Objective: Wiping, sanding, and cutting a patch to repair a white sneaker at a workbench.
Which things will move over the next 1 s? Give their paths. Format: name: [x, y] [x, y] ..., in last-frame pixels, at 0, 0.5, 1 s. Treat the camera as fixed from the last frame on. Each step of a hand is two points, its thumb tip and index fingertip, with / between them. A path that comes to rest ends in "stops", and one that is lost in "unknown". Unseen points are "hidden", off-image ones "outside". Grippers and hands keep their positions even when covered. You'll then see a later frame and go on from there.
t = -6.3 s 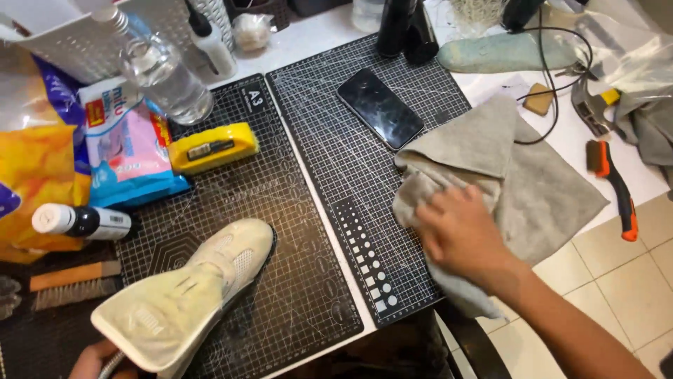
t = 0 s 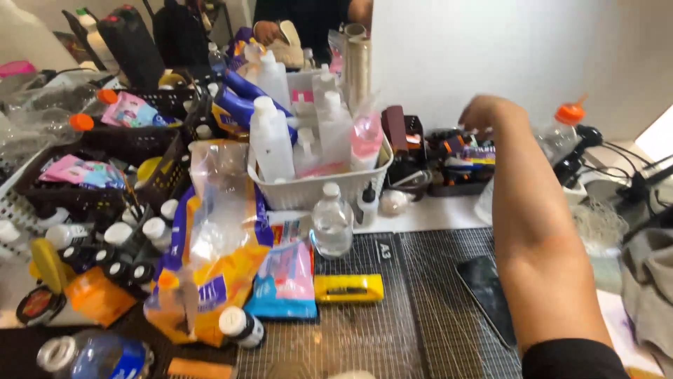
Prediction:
right hand: [469, 126]/[462, 122] [447, 132]/[449, 137] [542, 269]/[511, 228]

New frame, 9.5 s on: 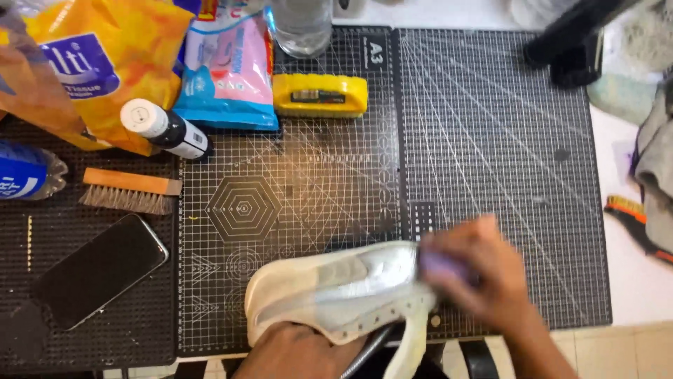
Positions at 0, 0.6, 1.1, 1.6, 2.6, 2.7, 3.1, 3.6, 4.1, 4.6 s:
purple eraser block: [447, 265] [448, 272] [452, 268] [461, 266] [444, 257] [437, 254] [453, 258] [448, 263] [430, 262] [472, 261]
left hand: [360, 378]/[374, 326] [354, 375]/[387, 327] [352, 377]/[382, 314] outside/[378, 320] [341, 370]/[353, 345] [344, 371]/[361, 340] [332, 367]/[352, 344] [334, 371]/[341, 359] outside/[369, 343] outside/[385, 332]
right hand: [426, 272]/[430, 239] [425, 284]/[429, 246] [442, 282]/[440, 245] [446, 283]/[442, 254] [431, 267]/[418, 251] [435, 271]/[416, 248] [443, 267]/[428, 246] [435, 276]/[420, 253] [427, 277]/[409, 255] [456, 271]/[440, 252]

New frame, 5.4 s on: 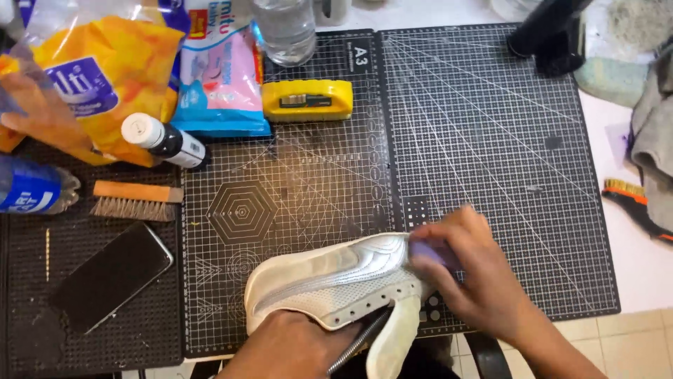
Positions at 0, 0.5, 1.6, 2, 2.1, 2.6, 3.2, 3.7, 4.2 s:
white sneaker: [339, 282] [334, 286] [344, 284] [343, 287] [344, 274] [351, 283] [384, 287] [381, 294] [387, 299]
purple eraser block: [433, 254] [422, 271] [452, 262] [440, 273] [447, 241] [525, 216] [563, 219] stops
orange and black wire brush: [637, 211] [637, 211] [637, 211] [637, 211] [637, 211] [637, 211] outside [532, 283] [556, 238]
left hand: [350, 366]/[371, 320] [347, 367]/[373, 320] [334, 361]/[373, 320] [350, 377]/[378, 324] [333, 366]/[370, 318] outside/[375, 321] [379, 378]/[410, 322] outside/[406, 329] outside/[415, 337]
right hand: [421, 253]/[417, 239] [408, 272]/[411, 248] [436, 264]/[440, 246] [428, 268]/[431, 247] [433, 245]/[435, 227] [507, 217]/[516, 204] outside [530, 273]/[489, 271] [520, 257]/[509, 250]

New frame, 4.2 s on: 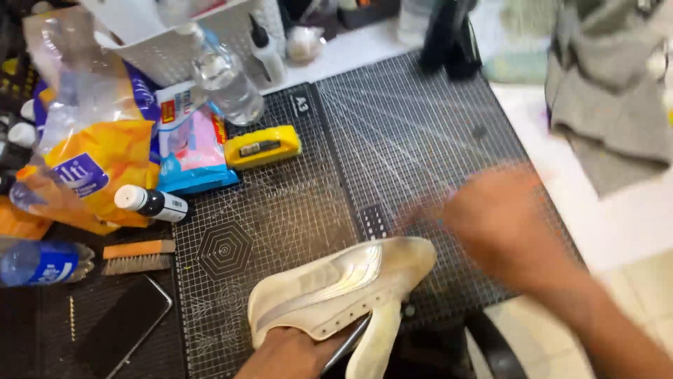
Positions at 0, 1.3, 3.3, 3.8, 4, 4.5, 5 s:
white sneaker: [342, 290] [323, 276] [327, 252] stops
orange and black wire brush: [452, 203] [558, 175] stops
maroon sandpaper roll: hidden outside outside [306, 208] [327, 157] [342, 170] [306, 182]
left hand: outside/[371, 318] [284, 328]/[294, 301] unknown
right hand: [436, 227]/[423, 223] [486, 210]/[500, 166] outside [340, 225]/[313, 207] [384, 167]/[361, 135] [349, 167]/[350, 139] [330, 175]/[325, 144]

